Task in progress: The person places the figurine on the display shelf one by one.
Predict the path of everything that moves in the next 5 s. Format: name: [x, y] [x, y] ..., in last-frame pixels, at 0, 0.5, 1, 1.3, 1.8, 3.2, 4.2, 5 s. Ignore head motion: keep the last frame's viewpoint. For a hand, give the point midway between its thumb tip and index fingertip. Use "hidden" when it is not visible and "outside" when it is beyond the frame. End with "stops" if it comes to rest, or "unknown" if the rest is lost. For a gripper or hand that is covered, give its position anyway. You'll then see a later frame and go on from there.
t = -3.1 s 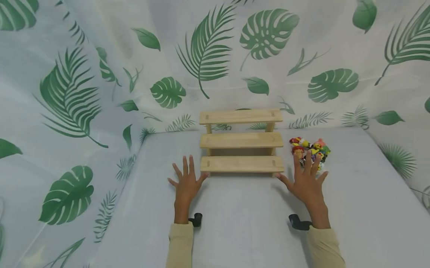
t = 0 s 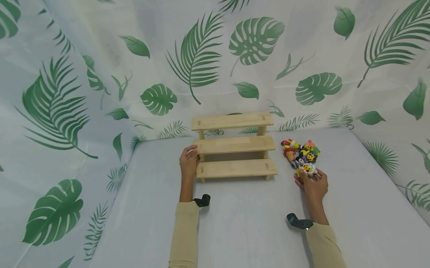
yellow figurine with white hat: [307, 170] [317, 170] [306, 155] [299, 155] [295, 153] [267, 134] [223, 115] [215, 118]
right hand: [315, 169] [324, 168] [312, 152] [306, 152] [298, 152] [270, 134] [229, 117] [221, 120]

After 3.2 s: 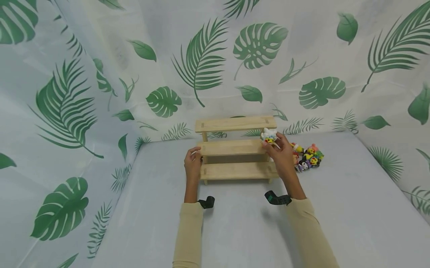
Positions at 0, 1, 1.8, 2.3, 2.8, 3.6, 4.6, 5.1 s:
yellow figurine with white hat: [269, 136] [227, 118] [218, 120] [215, 116] [212, 116] [211, 117] stops
right hand: [273, 137] [232, 119] [225, 123] [221, 119] stops

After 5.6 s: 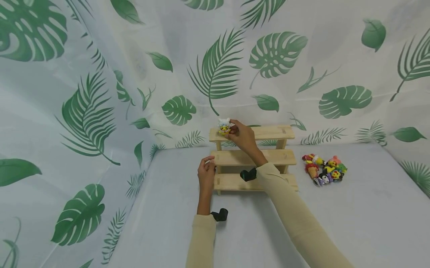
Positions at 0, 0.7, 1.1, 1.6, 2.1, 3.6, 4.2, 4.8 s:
right hand: [234, 128] [239, 132] [251, 137] [290, 154] [332, 177] [332, 178] stops

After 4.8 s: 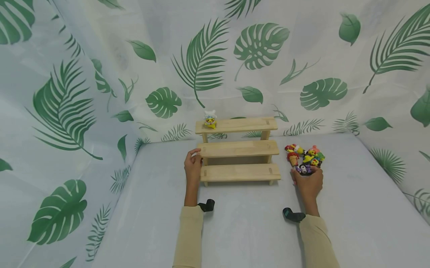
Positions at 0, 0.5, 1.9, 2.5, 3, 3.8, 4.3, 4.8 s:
purple figurine with black ears: [304, 170] [306, 170] [306, 168] [305, 165] [305, 165] [296, 151] [289, 135] [275, 121]
right hand: [310, 169] [311, 167] [310, 165] [315, 165] [311, 166] [299, 151] [292, 135] [278, 123]

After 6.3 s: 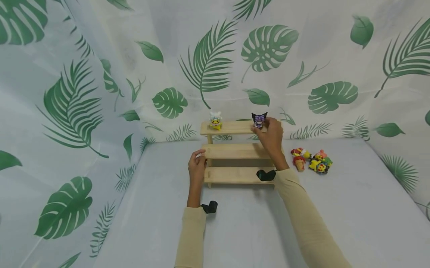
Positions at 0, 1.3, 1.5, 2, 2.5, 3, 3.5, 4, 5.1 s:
right hand: [265, 123] [264, 124] [264, 124] [264, 125] [269, 126] [303, 138] [338, 169] [330, 168] [330, 166]

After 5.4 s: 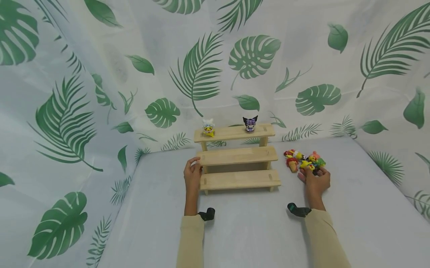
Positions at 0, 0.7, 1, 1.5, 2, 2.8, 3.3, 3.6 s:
yellow figurine with black hood and tail: [309, 165] [312, 167] [313, 170] [316, 170] [322, 162] [313, 159] [299, 154] [275, 148]
right hand: [320, 166] [325, 166] [328, 166] [331, 167] [333, 160] [323, 155] [307, 151] [283, 145]

